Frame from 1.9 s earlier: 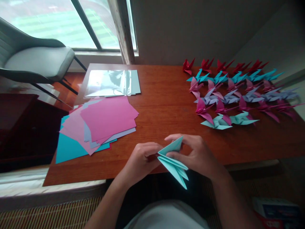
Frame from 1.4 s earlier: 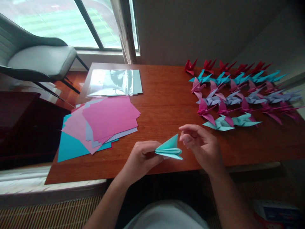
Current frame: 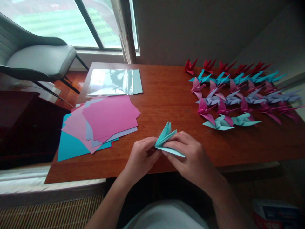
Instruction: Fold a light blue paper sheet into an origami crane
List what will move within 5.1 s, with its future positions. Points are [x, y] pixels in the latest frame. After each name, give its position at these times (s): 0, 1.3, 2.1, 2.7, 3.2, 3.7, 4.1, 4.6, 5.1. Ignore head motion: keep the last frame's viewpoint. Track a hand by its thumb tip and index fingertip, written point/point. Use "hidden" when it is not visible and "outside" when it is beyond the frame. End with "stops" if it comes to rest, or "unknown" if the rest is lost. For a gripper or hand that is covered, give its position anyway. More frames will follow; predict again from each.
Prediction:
partly folded light blue paper crane: [166, 141] [166, 143] [164, 152] [162, 159] [164, 148] [168, 147] [171, 146] [169, 142] [166, 138]
left hand: [161, 149]/[165, 150] [166, 150]/[169, 147] [164, 149]/[164, 148] [161, 146]/[161, 149] [165, 150]/[164, 146] [167, 153]/[162, 158] [167, 151]/[164, 157] [165, 151]/[166, 156] [165, 150]/[164, 153]
right hand: [165, 151]/[159, 148] [168, 149]/[169, 151] [167, 153]/[169, 157] [165, 159]/[168, 163] [166, 151]/[168, 155] [167, 147]/[171, 152] [176, 137]/[175, 142] [176, 133]/[173, 132] [164, 142]/[166, 147]

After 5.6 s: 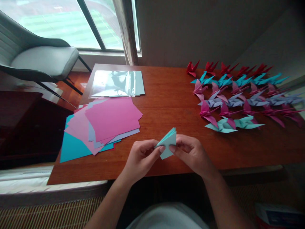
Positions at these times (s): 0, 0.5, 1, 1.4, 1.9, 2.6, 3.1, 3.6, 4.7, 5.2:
partly folded light blue paper crane: [167, 143] [168, 145] [167, 143] [162, 137] [163, 137] [165, 142] [164, 142] [166, 139] [167, 145] [169, 148]
left hand: [166, 149]/[163, 158] [167, 151]/[164, 157] [167, 148]/[166, 150] [164, 144]/[164, 145] [165, 147]/[169, 143] [158, 153]/[169, 148] [161, 150]/[168, 149] [166, 148]/[171, 146] [167, 151]/[167, 154] [167, 151]/[168, 155]
right hand: [169, 148]/[170, 154] [169, 145]/[171, 151] [172, 137]/[171, 136] [172, 142]/[173, 144] [169, 144]/[165, 142] [163, 150]/[165, 138] [165, 151]/[165, 138] [173, 148]/[165, 138] [167, 151]/[168, 151] [168, 152]/[170, 151]

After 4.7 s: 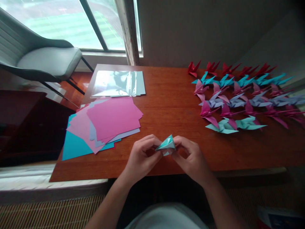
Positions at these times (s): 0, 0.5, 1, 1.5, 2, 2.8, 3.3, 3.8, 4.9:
partly folded light blue paper crane: [167, 145] [169, 148] [170, 155] [170, 158] [170, 160] [171, 154] [174, 146] [175, 141] [171, 115]
left hand: [167, 151]/[167, 154] [167, 151]/[168, 155] [171, 154]/[173, 150] [172, 151]/[173, 152] [172, 149]/[172, 152] [172, 142]/[171, 144] [174, 147]/[169, 152] [175, 145]/[170, 150] [176, 126]/[173, 127]
right hand: [167, 150]/[168, 151] [168, 152]/[169, 150] [169, 158]/[171, 156] [169, 160]/[169, 157] [168, 160]/[168, 158] [168, 152]/[170, 153] [174, 137]/[175, 139] [176, 127]/[175, 132] [174, 114]/[174, 117]

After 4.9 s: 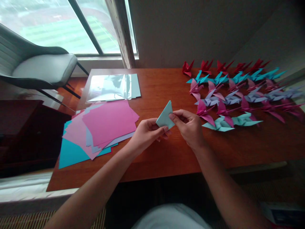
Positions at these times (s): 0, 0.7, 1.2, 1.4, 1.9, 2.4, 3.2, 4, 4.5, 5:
left hand: [172, 128]/[169, 128] [166, 121]/[166, 126] [168, 121]/[166, 125] [168, 121]/[165, 125] [168, 121]/[166, 125] [169, 122]/[167, 125] [169, 123]/[167, 124] stops
right hand: [169, 116]/[169, 118] [167, 117]/[168, 105] [166, 120]/[162, 106] [165, 120]/[162, 106] [166, 120]/[163, 107] [166, 120]/[163, 107] [167, 120]/[164, 108] [167, 119]/[164, 108] [169, 119]/[167, 110] [168, 120]/[167, 117]

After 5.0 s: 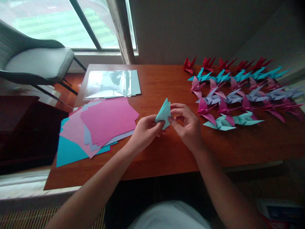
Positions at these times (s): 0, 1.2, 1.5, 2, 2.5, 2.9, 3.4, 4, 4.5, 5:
partly folded light blue paper crane: [164, 114] [162, 114] [164, 115] [162, 119] [162, 119] [163, 120] [162, 117] [163, 121] [161, 116] [163, 119]
left hand: [169, 123]/[167, 125] [163, 114]/[163, 118] [165, 118]/[167, 122] [168, 123]/[169, 125] [167, 127]/[166, 129] [170, 125]/[171, 126] [169, 121]/[170, 119] [166, 119]/[166, 124] [166, 118]/[163, 116] [166, 117]/[163, 120]
right hand: [169, 118]/[168, 116] [172, 120]/[167, 121] [171, 120]/[167, 120] [168, 123]/[164, 120] [163, 127]/[161, 117] [173, 120]/[168, 112] [162, 126]/[166, 103] [176, 113]/[167, 109] [166, 118]/[167, 117] [165, 119]/[168, 124]

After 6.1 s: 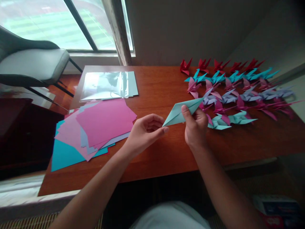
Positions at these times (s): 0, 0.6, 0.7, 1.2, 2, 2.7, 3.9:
partly folded light blue paper crane: [182, 112] [182, 112] [182, 112] [182, 112] [181, 112] [181, 113] [173, 113]
left hand: [173, 132]/[166, 126] [170, 129]/[164, 128] [169, 128]/[164, 128] [166, 126]/[161, 131] [168, 123]/[162, 130] [158, 116]/[162, 128] [167, 130]/[172, 115]
right hand: [183, 106]/[186, 116] [183, 106]/[187, 118] [183, 106]/[186, 118] [183, 107]/[186, 119] [182, 107]/[186, 119] [182, 107]/[186, 120] [173, 114]/[169, 120]

